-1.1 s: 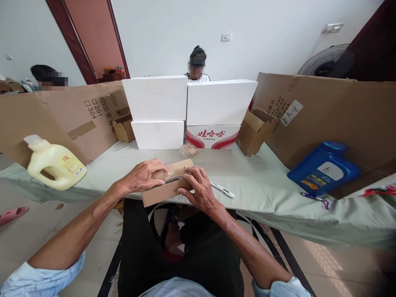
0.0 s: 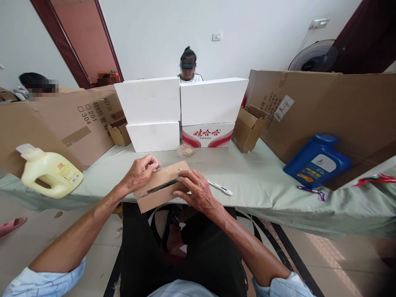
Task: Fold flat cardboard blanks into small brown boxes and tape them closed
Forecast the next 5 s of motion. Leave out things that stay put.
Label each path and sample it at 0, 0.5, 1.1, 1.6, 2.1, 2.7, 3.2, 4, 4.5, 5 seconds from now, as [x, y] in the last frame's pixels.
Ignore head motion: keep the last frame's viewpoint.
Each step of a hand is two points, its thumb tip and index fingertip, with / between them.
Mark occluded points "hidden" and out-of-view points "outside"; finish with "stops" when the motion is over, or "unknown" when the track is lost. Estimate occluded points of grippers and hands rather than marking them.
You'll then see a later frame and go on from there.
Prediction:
small brown cardboard box: [163, 186] [161, 185] [158, 181] [160, 177] [159, 177] [163, 189] [175, 188] [163, 169] stops
strip of clear tape: [155, 168] [151, 162] [141, 154] [153, 167] [154, 168] hidden hidden hidden hidden hidden
left hand: [157, 163]/[158, 168] [153, 154]/[149, 158] [142, 151]/[138, 150] [151, 165]/[157, 168] [153, 164]/[155, 163] [182, 138]/[183, 138] [191, 155]/[190, 156] [158, 168]/[160, 167] [155, 163]/[157, 168] [153, 166]/[155, 166]
right hand: [173, 191]/[177, 185] [177, 186]/[180, 187] [175, 166]/[178, 172] [169, 157]/[172, 163] [165, 162]/[171, 166] [173, 189]/[180, 190] [171, 200]/[182, 201] [169, 160]/[172, 164] [167, 161]/[170, 165] [166, 160]/[168, 164]

